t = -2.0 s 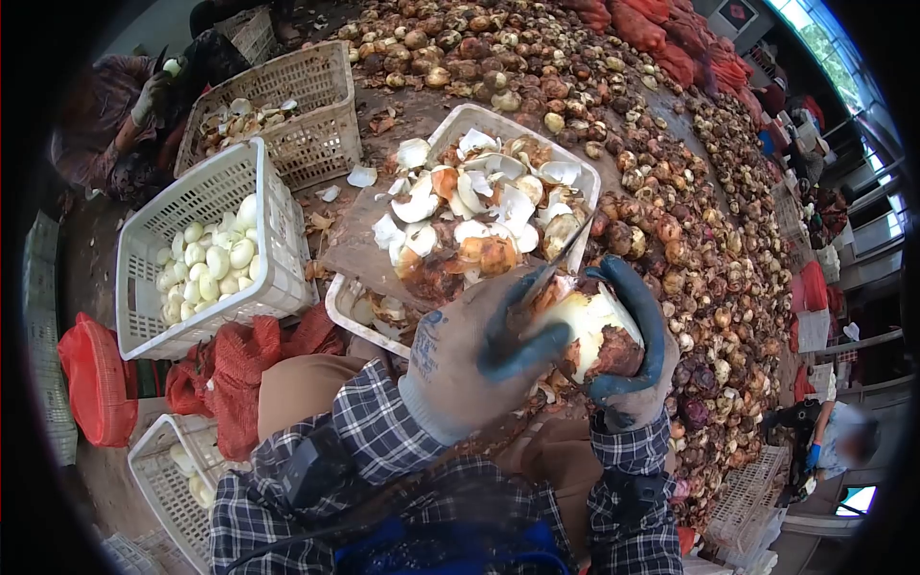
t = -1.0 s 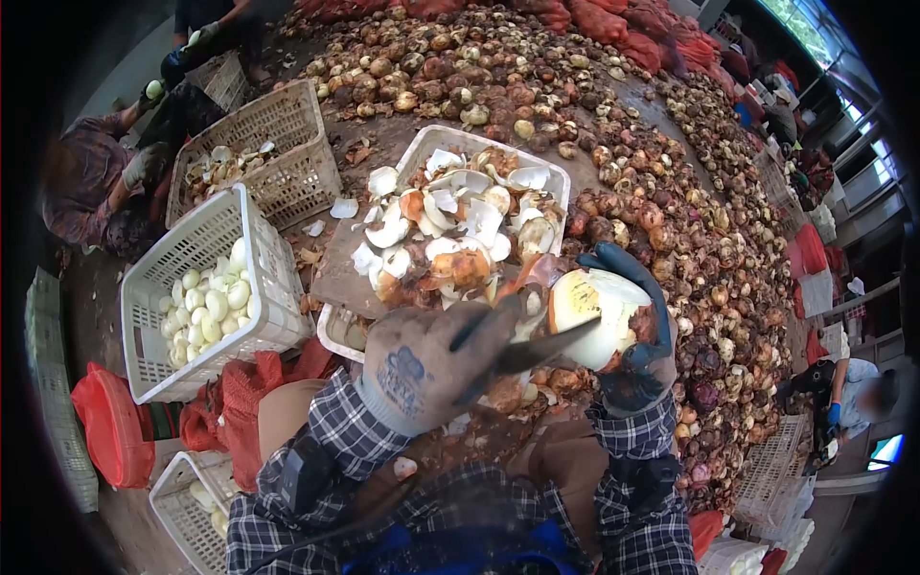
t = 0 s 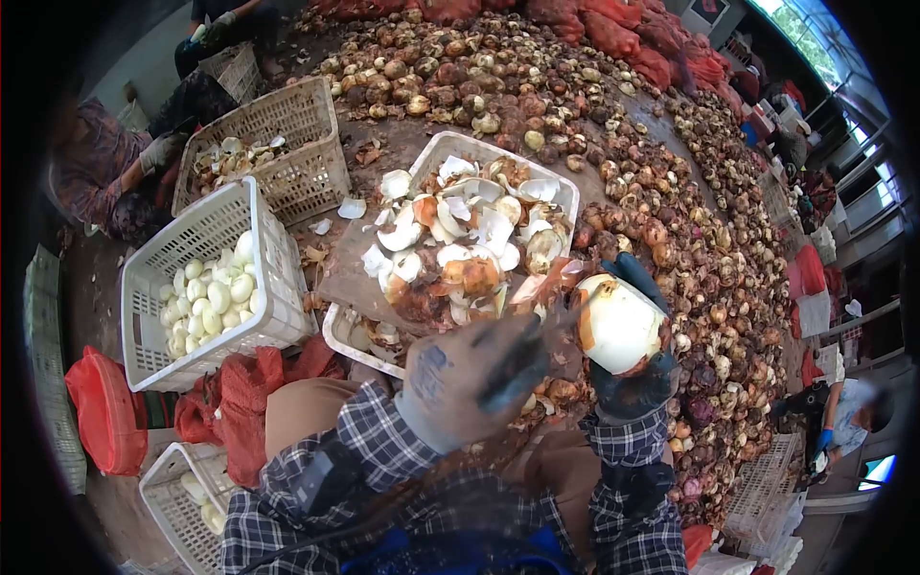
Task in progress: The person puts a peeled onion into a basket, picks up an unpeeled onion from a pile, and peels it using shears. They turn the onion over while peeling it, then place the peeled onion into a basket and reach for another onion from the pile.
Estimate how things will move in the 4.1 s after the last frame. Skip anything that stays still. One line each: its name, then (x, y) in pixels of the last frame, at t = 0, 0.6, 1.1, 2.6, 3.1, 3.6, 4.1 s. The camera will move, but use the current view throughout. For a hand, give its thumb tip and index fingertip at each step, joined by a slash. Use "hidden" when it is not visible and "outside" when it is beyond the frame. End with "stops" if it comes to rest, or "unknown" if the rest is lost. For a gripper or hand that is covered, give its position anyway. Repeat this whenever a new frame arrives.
dark-bladed knife: (553, 325) (579, 370) (583, 360) (578, 368) (581, 362) (555, 316) (572, 338)
large white onion: (620, 323) (625, 314) (644, 318) (633, 298) (610, 302) (603, 304) (601, 305)
left hand: (517, 385)/(531, 314) (542, 420)/(564, 344) (543, 414)/(569, 350) (536, 414)/(563, 363) (525, 390)/(547, 330) (504, 353)/(520, 289) (517, 347)/(534, 293)
right hand: (668, 343)/(626, 259) (665, 355)/(653, 261) (615, 382)/(692, 273) (676, 333)/(656, 286) (673, 313)/(631, 278) (656, 308)/(617, 279) (664, 306)/(610, 276)

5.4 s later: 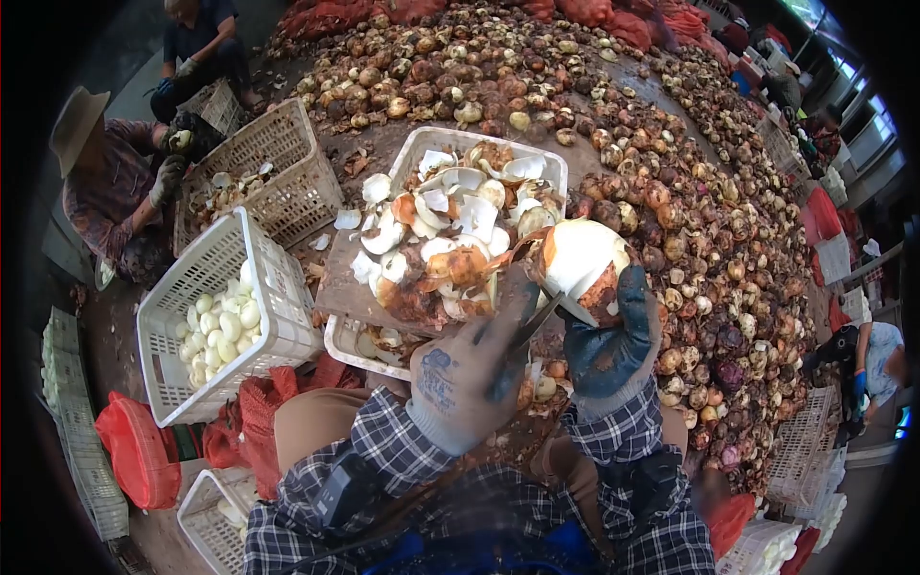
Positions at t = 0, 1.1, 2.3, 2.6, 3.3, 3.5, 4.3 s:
dark-bladed knife: (535, 322) (529, 311) (526, 315) (507, 315) (484, 301) (485, 301) (485, 266)
large white onion: (586, 269) (584, 267) (590, 271) (577, 279) (552, 289) (540, 288) (541, 315)
left hand: (512, 367)/(522, 286) (497, 359)/(509, 277) (481, 377)/(500, 280) (488, 346)/(497, 278) (496, 342)/(499, 308) (501, 337)/(506, 305) (479, 345)/(489, 314)
right hand: (642, 285)/(617, 252) (620, 296)/(617, 245) (564, 316)/(642, 229) (528, 320)/(637, 229) (585, 304)/(573, 252) (557, 308)/(567, 242) (570, 336)/(551, 260)

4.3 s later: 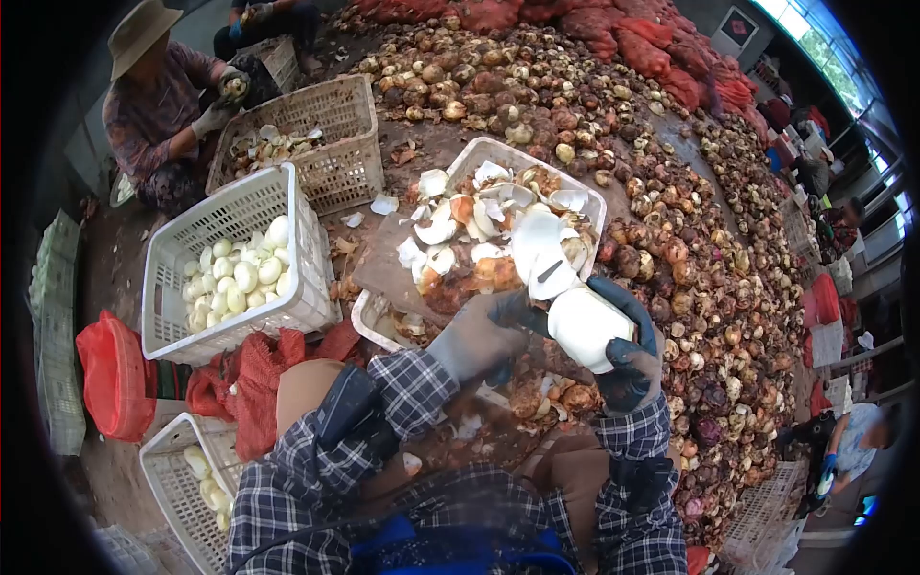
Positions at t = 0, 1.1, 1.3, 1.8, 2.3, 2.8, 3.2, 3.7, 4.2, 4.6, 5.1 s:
dark-bladed knife: (543, 277) (503, 255) (496, 252) (532, 265) (546, 292) (511, 268) (485, 250) (480, 243) (523, 261) (531, 276) (489, 254)
large white onion: (589, 328) (589, 320) (588, 318) (579, 311) (578, 330) (571, 328) (563, 331) (559, 327) (579, 328) (565, 344) (581, 347)
left hand: (524, 344)/(535, 320) (563, 307)/(549, 263) (521, 280)/(516, 276) (552, 313)/(540, 276) (536, 337)/(552, 276) (523, 306)/(522, 261) (521, 290)/(520, 269) (525, 287)/(525, 267) (565, 317)/(549, 274) (553, 337)/(545, 294) (521, 302)/(514, 266)
right hand: (615, 347)/(603, 285) (626, 314)/(597, 283) (638, 319)/(598, 277) (572, 332)/(593, 278) (564, 356)/(586, 292) (567, 356)/(577, 289) (590, 345)/(570, 277) (555, 334)/(568, 294) (594, 323)/(580, 293) (572, 346)/(563, 303) (561, 382)/(595, 279)

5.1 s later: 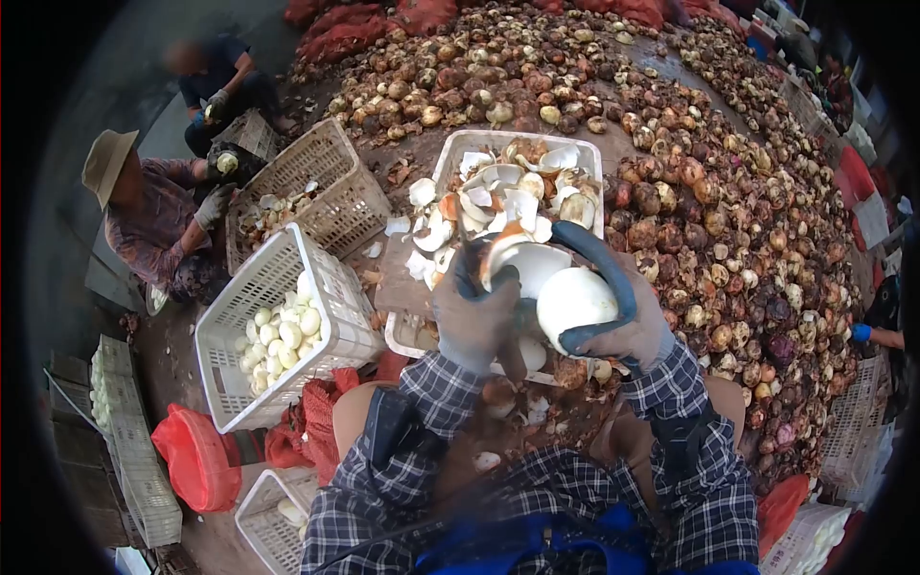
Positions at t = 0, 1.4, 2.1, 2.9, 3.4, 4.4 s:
dark-bladed knife: (466, 244) (474, 248) (480, 250) (523, 283) (534, 296) (498, 257)
curved white onion layer: (528, 264) (547, 286) (591, 272) (546, 322) (547, 348) (528, 319)
left hand: (511, 280)/(497, 247) (505, 272)/(515, 256) (512, 259)/(511, 254) (541, 329)/(535, 295) (546, 346)/(536, 309) (516, 302)/(506, 281)
right hand: (563, 350)/(572, 232) (569, 279)/(564, 253) (607, 267)/(604, 249) (590, 307)/(581, 289) (565, 323)/(561, 299) (573, 312)/(554, 291)

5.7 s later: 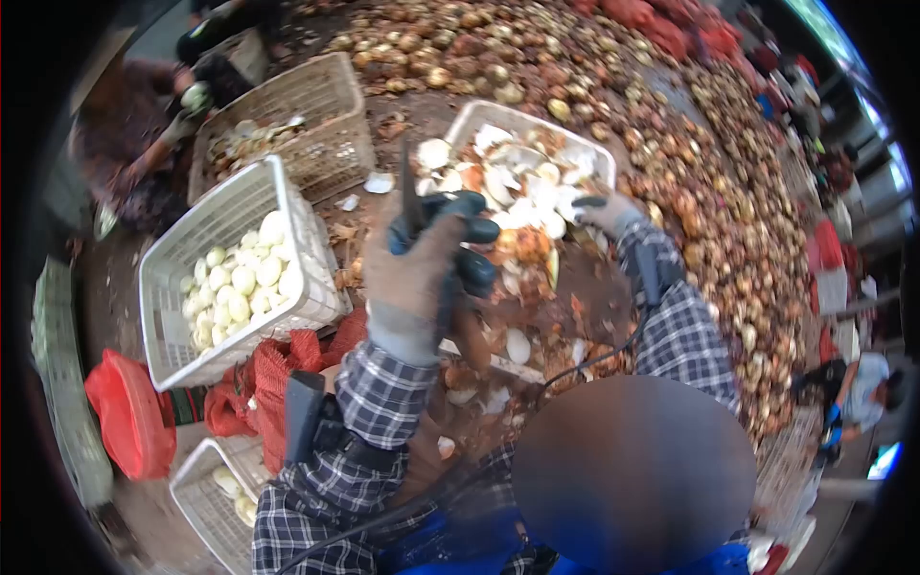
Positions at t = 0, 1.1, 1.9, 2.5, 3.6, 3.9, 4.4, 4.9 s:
dark-bladed knife: (408, 194) (598, 364) (581, 314) (562, 289) (551, 292) (550, 302) stops
yellow-brown unpeeled onion: hidden hidden (616, 277) (616, 277) (616, 277) (616, 277) (606, 272) (651, 257)
left hand: (458, 211)/(470, 203) (598, 408)/(604, 404) (599, 360)/(597, 360) (585, 323)/(580, 336) (579, 321)/(575, 339) (577, 328)/(573, 342) (582, 334)/(578, 345) (581, 334)/(580, 347)
right hand: (575, 219)/(574, 207) (704, 517)/(710, 512) (594, 296)/(604, 282) (581, 260)/(590, 227) (620, 275)/(632, 279) (610, 274)/(619, 280) (603, 261)/(609, 267) (670, 258)/(657, 247)

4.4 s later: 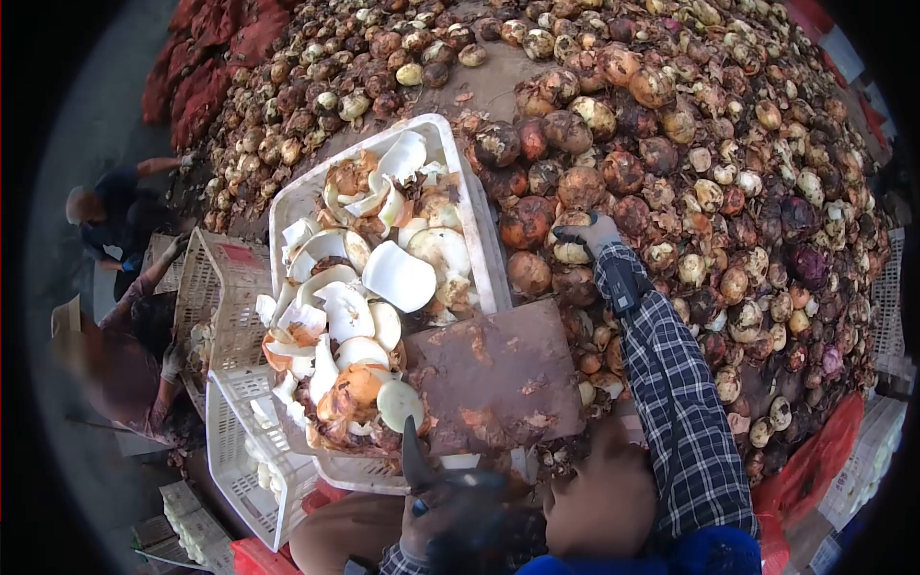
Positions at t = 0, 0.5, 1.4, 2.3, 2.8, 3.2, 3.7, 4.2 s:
dark-bladed knife: (414, 456) (404, 478) (433, 461) hidden hidden hidden (411, 443) (435, 425)
yellow-brown unpeeled onion: (574, 239) (589, 226) (432, 440) (420, 429) (419, 426) (455, 440) (463, 437) (489, 391)
left hand: (456, 499)/(487, 480) (436, 518)/(478, 495) (453, 494)/(428, 458) (434, 501)/(410, 476) (438, 477)/(421, 450) (431, 480)/(430, 461) (427, 473)/(419, 443) (456, 460)/(449, 430)
right hand: (557, 232)/(578, 222) (622, 208)/(596, 194) (440, 460)/(408, 370) (449, 456)/(407, 384) (447, 459)/(405, 377) (486, 468)/(453, 396) (475, 437)/(477, 426) (501, 353)/(489, 332)

